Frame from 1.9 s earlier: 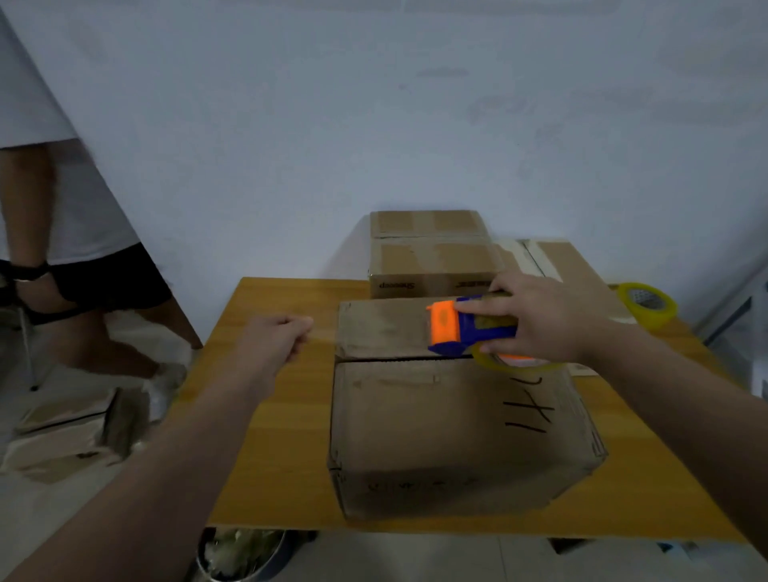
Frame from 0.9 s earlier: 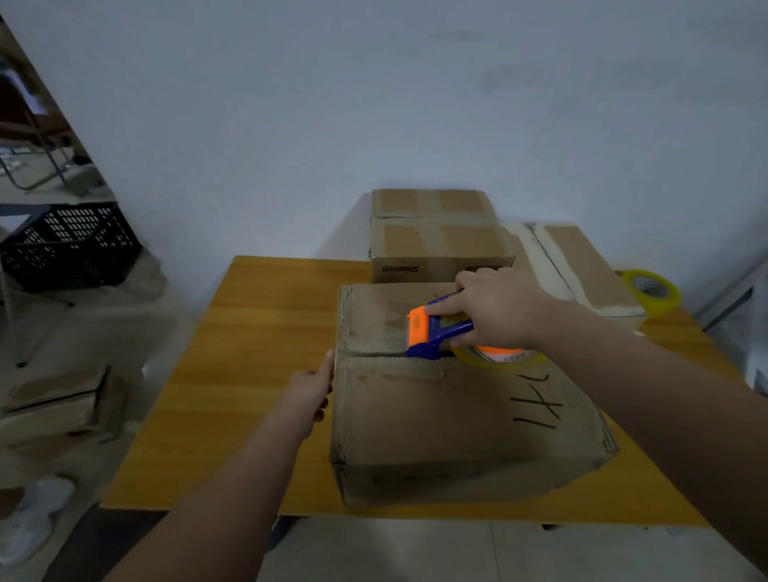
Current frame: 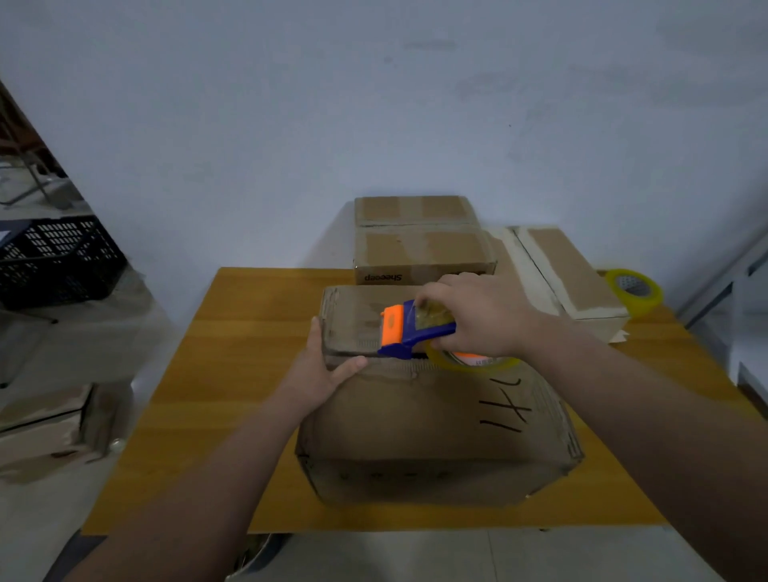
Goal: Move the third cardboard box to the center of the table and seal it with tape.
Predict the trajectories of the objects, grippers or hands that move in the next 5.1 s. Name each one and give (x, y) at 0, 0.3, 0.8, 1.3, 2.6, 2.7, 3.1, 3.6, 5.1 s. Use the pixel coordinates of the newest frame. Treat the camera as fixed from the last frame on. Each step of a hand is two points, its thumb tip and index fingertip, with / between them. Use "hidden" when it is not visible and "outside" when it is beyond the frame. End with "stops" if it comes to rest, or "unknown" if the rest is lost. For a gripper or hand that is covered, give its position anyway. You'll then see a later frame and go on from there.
large cardboard box with black handwriting: (434, 396) (414, 379) (415, 380) (421, 383) (427, 373) (423, 375) (422, 379) (416, 375) (416, 374)
blue and orange tape dispenser: (442, 336) (429, 319) (489, 304) (564, 340) (663, 335) (665, 335) (667, 349) (676, 369) (552, 426)
left hand: (368, 355)/(314, 313) (364, 343)/(336, 282) (372, 361)/(345, 298) (386, 351)/(348, 298) (553, 372)/(498, 301) (561, 376)/(512, 304) (540, 356)/(522, 305) (535, 359)/(512, 313) (543, 361)/(529, 318)
right hand: (425, 340)/(408, 293) (410, 316)/(393, 282) (472, 317)/(451, 271) (536, 346)/(517, 305) (622, 340)/(600, 294) (626, 339)/(605, 293) (624, 351)/(601, 303) (638, 379)/(607, 337) (547, 409)/(550, 411)

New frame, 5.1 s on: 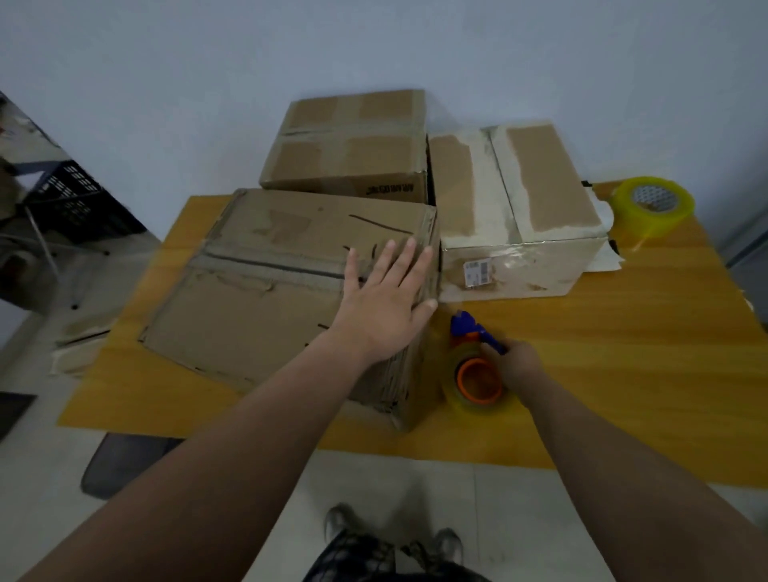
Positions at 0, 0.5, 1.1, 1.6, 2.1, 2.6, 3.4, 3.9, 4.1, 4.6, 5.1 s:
large cardboard box with black handwriting: (306, 300) (306, 300) (306, 300) (300, 307) (295, 303) (312, 308) (313, 302) (331, 304) (335, 308) (323, 311) (259, 326)
left hand: (433, 291)/(427, 239) (429, 296)/(423, 242) (434, 296)/(423, 242) (423, 314)/(405, 243) (354, 269)/(368, 250) (231, 271)/(228, 232) (267, 316)/(285, 256) (235, 255)/(210, 230) (232, 241)/(200, 225) (222, 237)/(208, 228) (344, 349)/(323, 286)
right hand: (482, 345)/(493, 346) (480, 255)/(510, 222) (441, 275)/(471, 251) (444, 289)/(471, 264) (400, 242)/(445, 246) (389, 257)/(412, 217) (294, 229)/(342, 197) (283, 243)/(319, 213) (267, 260)/(297, 226) (379, 263)/(410, 236) (334, 305)/(373, 302)

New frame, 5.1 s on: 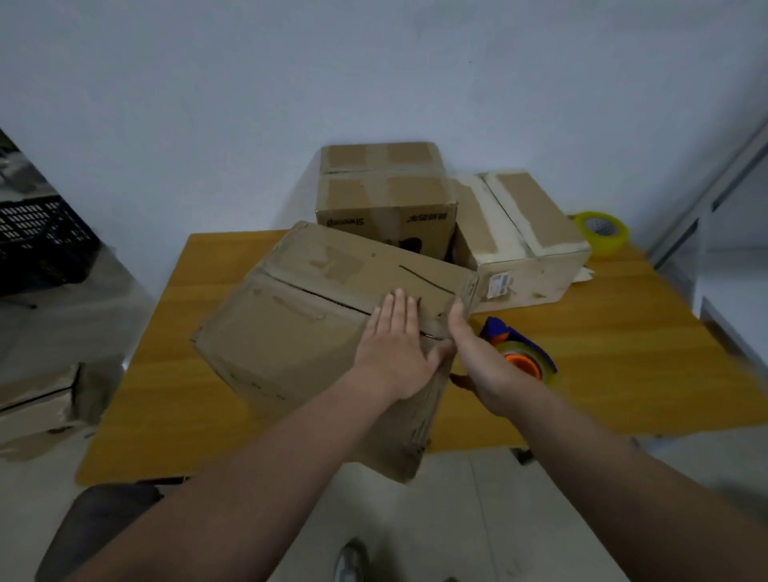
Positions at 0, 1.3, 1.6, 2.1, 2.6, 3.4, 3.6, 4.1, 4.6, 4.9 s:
large cardboard box with black handwriting: (342, 336) (407, 327) stops
blue and orange tape dispenser: (517, 354) (517, 354) (512, 374) (563, 339) (517, 327) (472, 383) (441, 387) (424, 375) stops
left hand: (447, 339)/(409, 293) (478, 389)/(455, 340) (472, 377)/(453, 329) (483, 358)/(462, 327) (450, 234)/(458, 298) (282, 355)/(274, 391) (269, 362)/(229, 403) (275, 363)/(250, 397) (276, 367)/(249, 403) (292, 374)/(275, 411)
right hand: (451, 299)/(450, 304) (523, 359)/(531, 328) (520, 372)/(524, 346) (552, 346)/(572, 292) (507, 342)/(507, 240) (450, 396)/(415, 314) (424, 390)/(386, 340) (404, 383)/(368, 344) stops

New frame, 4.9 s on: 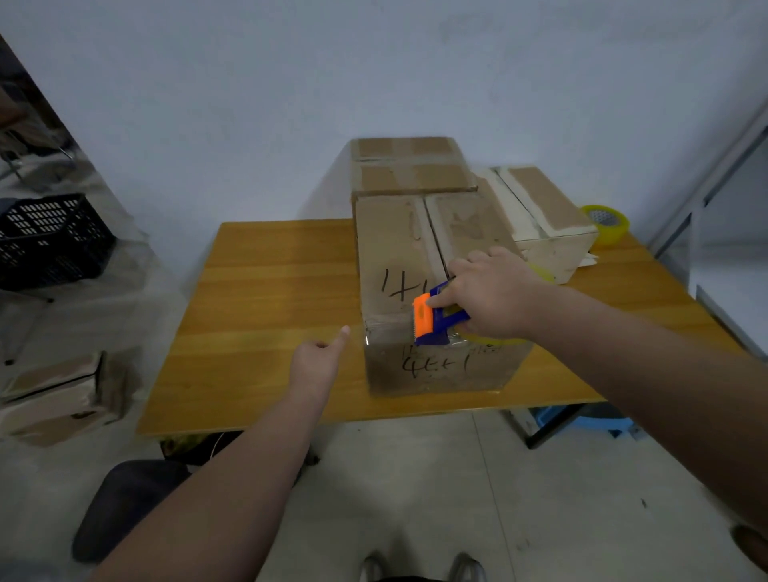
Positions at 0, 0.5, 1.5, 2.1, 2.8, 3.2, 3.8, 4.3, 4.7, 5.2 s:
blue and orange tape dispenser: (470, 314) (471, 314) (472, 316) (471, 315) (475, 313) (533, 291) (578, 302) (580, 306) (591, 306) (590, 310)
left hand: (344, 326)/(331, 357) (361, 335)/(368, 366) (354, 342)/(353, 335) (383, 356)/(384, 285) (392, 338)/(401, 297) (387, 327)/(394, 294) (392, 330)/(395, 287) (491, 317)/(496, 271) (499, 320)/(490, 276) (513, 336)/(510, 286)
right hand: (449, 323)/(418, 295) (452, 320)/(421, 300) (454, 321)/(428, 306) (450, 319)/(421, 302) (458, 326)/(418, 291) (520, 311)/(476, 275) (558, 302)/(519, 287) (559, 320)/(528, 283) (574, 318)/(540, 279) (567, 310)/(528, 287)

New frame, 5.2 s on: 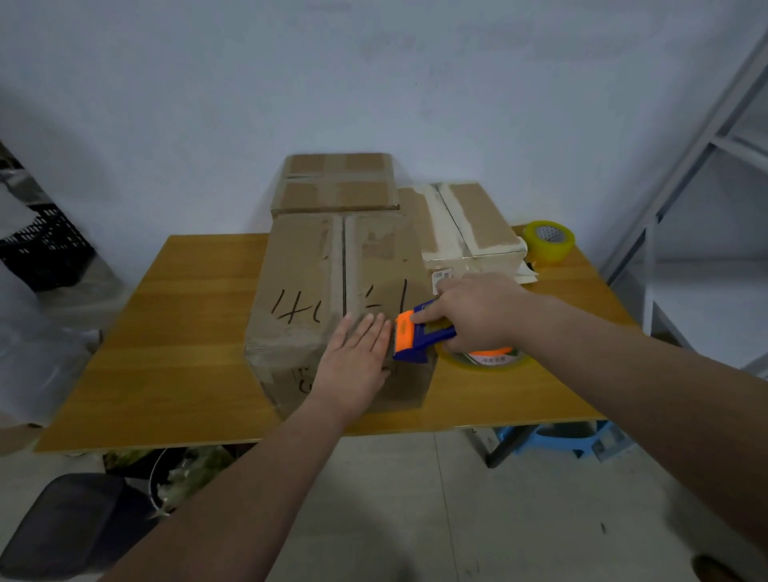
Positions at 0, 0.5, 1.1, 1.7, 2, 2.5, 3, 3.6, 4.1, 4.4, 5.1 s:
blue and orange tape dispenser: (456, 336) (560, 330) (557, 341) (539, 351) (531, 359) (511, 358) (482, 374) stops
left hand: (394, 360)/(392, 309) (407, 359)/(382, 304) (447, 337)/(436, 299) (447, 340)/(435, 302) (447, 339)/(437, 302) (455, 343)/(433, 300) (455, 353)/(424, 316) (436, 352)/(430, 300) (413, 353)/(412, 301) stops
right hand: (434, 336)/(400, 311) (530, 343)/(498, 298) (533, 357)/(502, 315) (508, 354)/(475, 331) (496, 352)/(471, 345) (485, 346)/(479, 311) (481, 360)/(484, 370) (456, 340)/(463, 332) (439, 348)/(434, 349) (441, 339)/(442, 327) (428, 349)/(441, 324)

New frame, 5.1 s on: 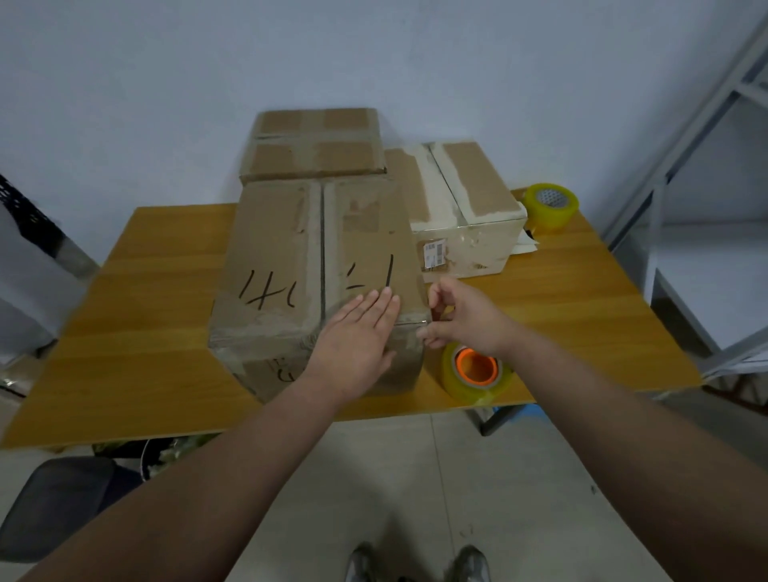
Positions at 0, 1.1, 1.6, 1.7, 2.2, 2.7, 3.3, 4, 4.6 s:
left hand: (402, 338)/(401, 281) (386, 368)/(380, 310) (270, 354)/(276, 313) (234, 361)/(242, 320) (247, 329)/(269, 305) (240, 364)/(253, 307) (297, 339)/(309, 286) (357, 326)/(356, 279) (419, 325)/(413, 270)
right hand: (418, 334)/(433, 306) (422, 379)/(412, 315) (395, 359)/(409, 318) (383, 351)/(409, 320) (245, 307)/(253, 274) (246, 349)/(283, 299) (315, 346)/(320, 288) (388, 334)/(380, 281) (413, 274)/(408, 257)

